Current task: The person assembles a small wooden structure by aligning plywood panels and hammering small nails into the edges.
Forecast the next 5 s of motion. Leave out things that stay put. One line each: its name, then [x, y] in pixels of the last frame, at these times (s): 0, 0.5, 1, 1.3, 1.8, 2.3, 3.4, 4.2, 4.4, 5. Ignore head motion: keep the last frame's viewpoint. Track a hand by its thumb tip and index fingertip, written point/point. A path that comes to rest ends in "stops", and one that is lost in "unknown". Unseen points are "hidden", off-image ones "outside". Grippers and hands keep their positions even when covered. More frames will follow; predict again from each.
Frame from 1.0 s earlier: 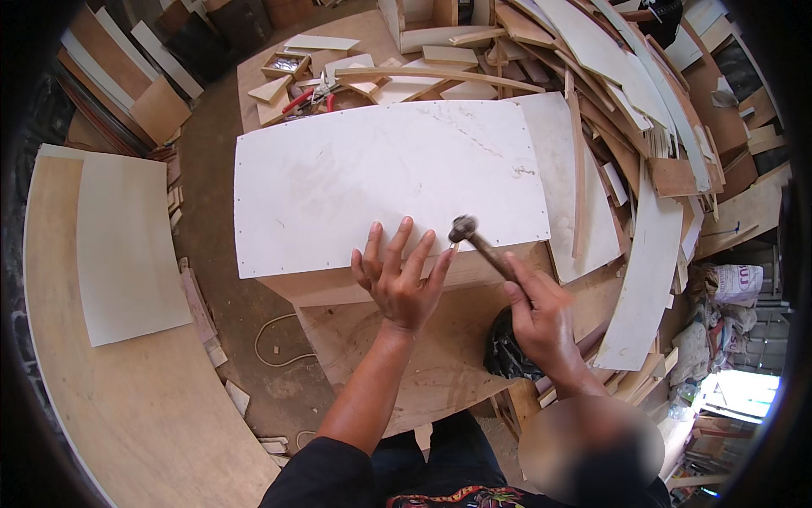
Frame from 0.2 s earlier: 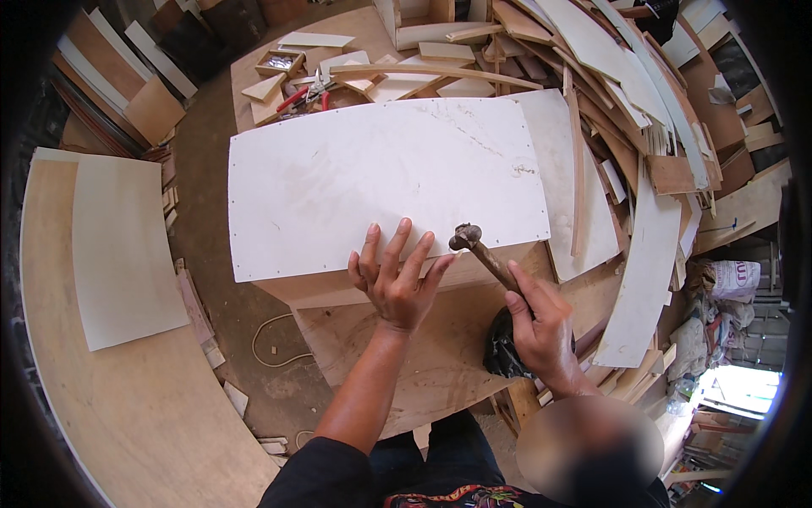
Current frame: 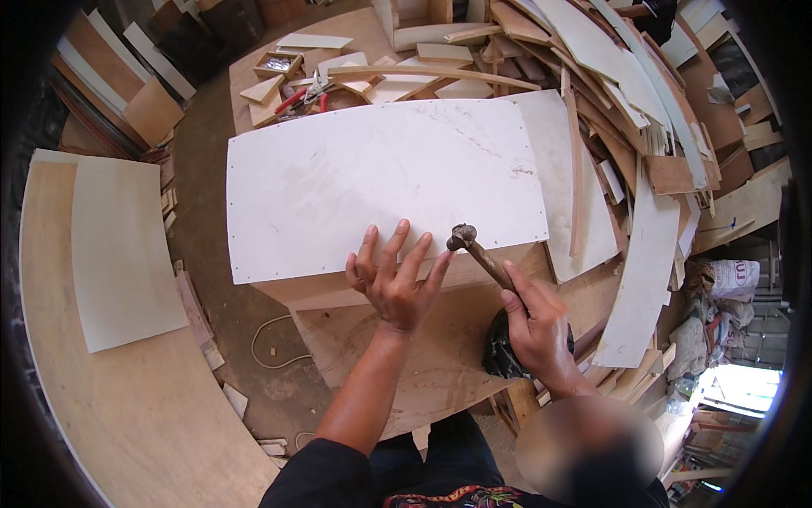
hammer with wooden handle: [486, 262] [491, 255] [493, 250] [484, 256] [497, 249] [496, 250] [481, 262] [486, 264] [494, 271] [446, 335]
left hand: [442, 253]/[427, 241] [445, 251]/[425, 238] [443, 251]/[426, 240] [443, 253]/[425, 240] [448, 260]/[426, 240] [448, 258]/[427, 242] [447, 259]/[427, 242] [445, 259]/[427, 240] [442, 260]/[426, 239] [412, 278]/[394, 237]
right hand: [507, 294]/[510, 262] [512, 287]/[513, 258] [512, 285]/[510, 253] [512, 285]/[510, 253] [514, 285]/[513, 251] [515, 284]/[514, 251] [505, 294]/[506, 259] [503, 298]/[505, 265] [505, 308]/[510, 279] [456, 355]/[462, 344]

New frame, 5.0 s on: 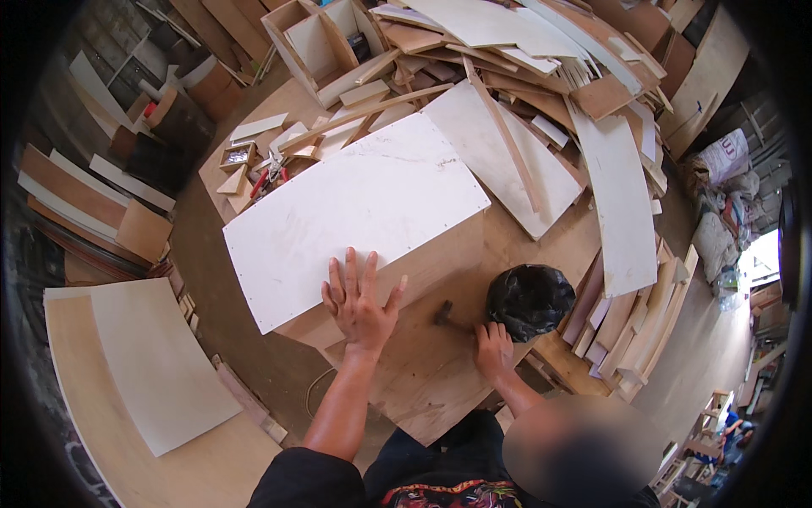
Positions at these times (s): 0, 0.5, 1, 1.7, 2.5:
hammer with wooden handle: [462, 325] [474, 308] [483, 242] [492, 244] [529, 233]
left hand: [402, 283]/[374, 255] [393, 284]/[378, 244] [433, 286]/[440, 234] stops
right hand: [478, 339]/[478, 327] [480, 328]/[487, 318] [493, 265]/[500, 243] [506, 265]/[515, 242] [523, 256]/[536, 241]

